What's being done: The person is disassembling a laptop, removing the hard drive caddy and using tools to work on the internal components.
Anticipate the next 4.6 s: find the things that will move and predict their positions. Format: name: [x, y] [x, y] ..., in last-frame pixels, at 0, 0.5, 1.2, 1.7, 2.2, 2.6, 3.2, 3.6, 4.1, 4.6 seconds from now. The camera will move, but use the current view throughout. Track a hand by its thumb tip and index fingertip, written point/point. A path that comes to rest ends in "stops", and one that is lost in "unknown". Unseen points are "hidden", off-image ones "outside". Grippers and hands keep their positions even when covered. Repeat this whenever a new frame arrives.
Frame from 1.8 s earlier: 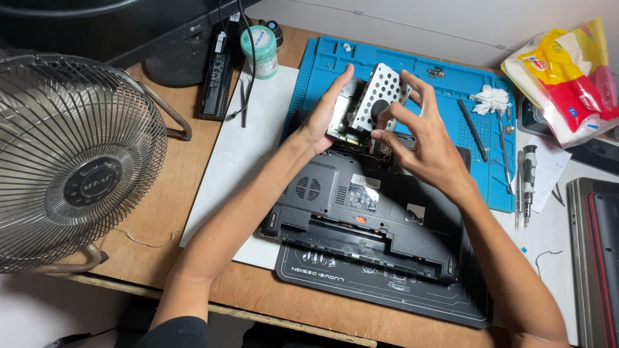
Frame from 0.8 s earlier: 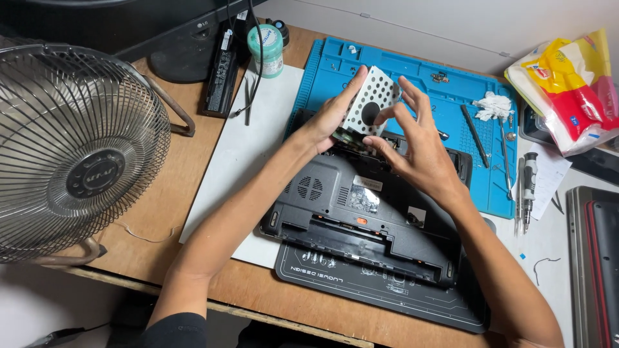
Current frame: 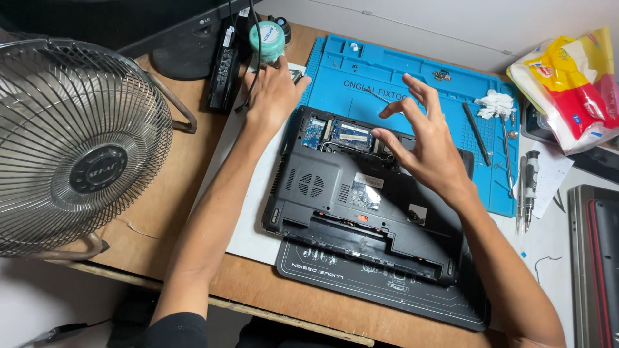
perforated metal drive caddy: [288, 79] [290, 84] [271, 102] stops
hard drive with green circuit board: [280, 79] [280, 82] [276, 75] [279, 75] [276, 77] [265, 76] [286, 84] [296, 84] [281, 85] [285, 82]
left hand: [309, 76]/[280, 54] [314, 91]/[280, 59] [287, 66]/[285, 54] [285, 63]/[269, 43] [283, 67]/[263, 47] [274, 68]/[255, 46] [297, 77]/[279, 51] [306, 78]/[304, 62] [297, 73]/[283, 57] [292, 102]/[282, 69]

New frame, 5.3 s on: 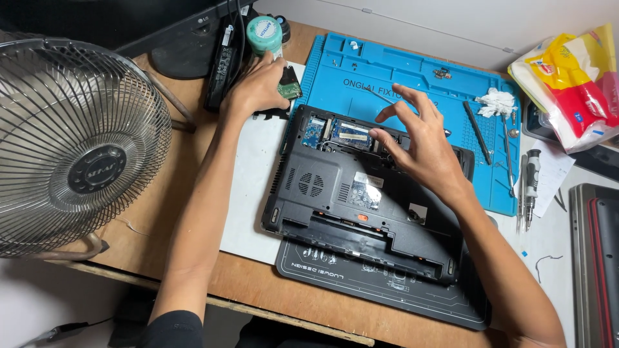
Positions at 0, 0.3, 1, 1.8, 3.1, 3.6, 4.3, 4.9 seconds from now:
left hand: [285, 107]/[282, 62] [284, 108]/[283, 75] [288, 110]/[284, 68] [287, 103]/[291, 63] [337, 116]/[341, 111] [341, 117]/[339, 122] [336, 130]/[340, 120] [333, 126]/[340, 119]
right hand: [372, 134]/[380, 121] [372, 135]/[378, 122] [371, 137]/[376, 122] [374, 134]/[379, 122] [406, 122]/[403, 117] [429, 125]/[423, 116] [381, 160]/[372, 155] [379, 162]/[371, 158]

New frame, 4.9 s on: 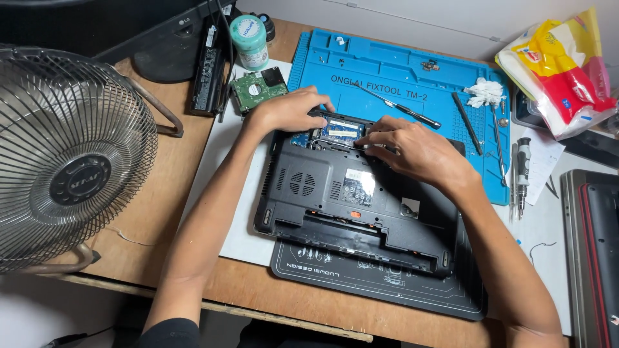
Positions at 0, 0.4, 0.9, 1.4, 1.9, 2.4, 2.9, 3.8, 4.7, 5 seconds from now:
blue RAM stick: [343, 132] [343, 132] [343, 132] [343, 132] [343, 132] [343, 132] [343, 132] [343, 128] [345, 115] [343, 118]
left hand: [323, 123]/[329, 115] [324, 125]/[330, 116] [323, 124]/[332, 116] [323, 125]/[333, 116] [323, 124]/[334, 116] [322, 123]/[332, 114] [326, 125]/[322, 121] [327, 117]/[319, 119] [327, 101]/[326, 106] [326, 103]/[325, 109]
right hand: [369, 157]/[361, 153] [371, 157]/[363, 154] [370, 154]/[363, 152] [374, 158]/[366, 155] [365, 151]/[365, 147] [372, 155]/[366, 145] [367, 134]/[366, 129] [366, 126]/[367, 128] [361, 129]/[357, 105] [363, 133]/[358, 108]

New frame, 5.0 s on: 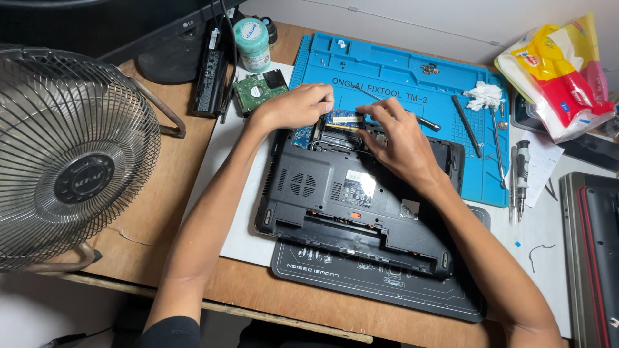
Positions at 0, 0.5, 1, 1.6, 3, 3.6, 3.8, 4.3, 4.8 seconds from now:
blue RAM stick: [344, 120] [345, 120] [345, 120] [349, 117] [382, 99] [420, 98] stops
left hand: [328, 105]/[327, 111] [329, 105]/[324, 112] [329, 105]/[324, 111] [335, 103]/[335, 107] [338, 105]/[345, 104] [335, 110]/[338, 108] [320, 112]/[322, 108] [319, 117]/[319, 112] [320, 118]/[319, 112]
right hand: [364, 135]/[359, 110] [363, 136]/[358, 111] [363, 135]/[358, 111] [365, 134]/[361, 109] [398, 117]/[396, 95] [428, 110]/[434, 98] [433, 112]/[434, 98] [382, 127]/[376, 113] [362, 145]/[353, 133]

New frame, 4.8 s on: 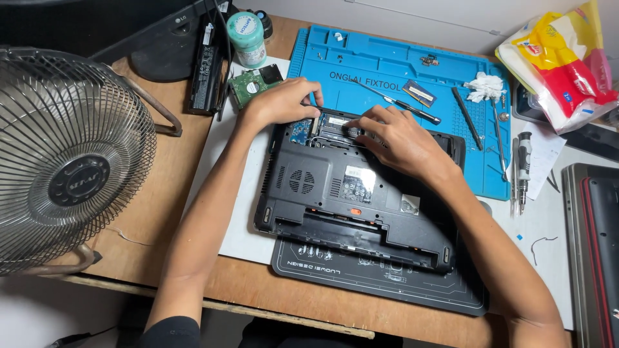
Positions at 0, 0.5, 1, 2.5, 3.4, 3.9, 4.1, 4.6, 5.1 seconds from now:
black RAM stick with white label: [339, 125] [339, 125] [339, 125] [342, 126] [343, 125] [343, 125] [342, 122] [350, 109] [359, 112]
left hand: [318, 114]/[317, 108] [315, 111]/[317, 108] [320, 111]/[320, 109] [325, 115]/[328, 111] [327, 114]/[322, 114] [326, 112]/[319, 115] [326, 108]/[320, 112] [332, 96]/[327, 102] [339, 98]/[336, 105]
right hand: [361, 141]/[351, 128] [363, 140]/[352, 129] [370, 134]/[362, 127] [381, 135]/[366, 133] [374, 132]/[368, 128] [370, 139]/[365, 130] [370, 138]/[365, 128] [378, 123]/[374, 103] [373, 126]/[368, 103]

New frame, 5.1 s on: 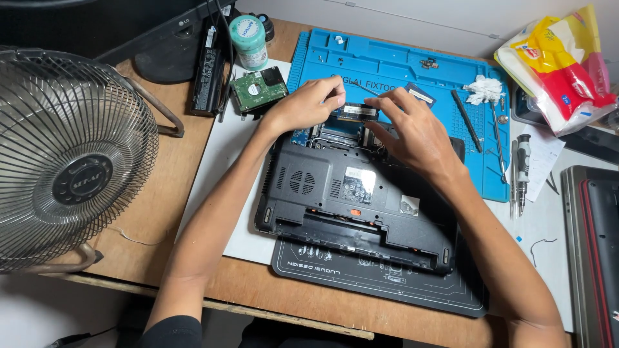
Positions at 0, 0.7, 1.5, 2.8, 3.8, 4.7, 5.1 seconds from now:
blue RAM stick: [421, 94] [421, 94] [421, 94] [416, 94] [412, 94] [388, 54] [388, 54]
black RAM stick with white label: [359, 113] [423, 78] [419, 93] [420, 92] [416, 91] [389, 52] [389, 52]
left hand: [340, 99]/[337, 106] [351, 101]/[349, 103] [351, 108]/[349, 112] [347, 116]/[347, 115] [359, 118]/[346, 118] stops
right hand: [374, 128]/[369, 104] [432, 96]/[436, 78] [423, 108]/[433, 95] [428, 104]/[428, 88] [420, 105]/[422, 88] [396, 81]/[397, 72] [413, 120]/[413, 109]

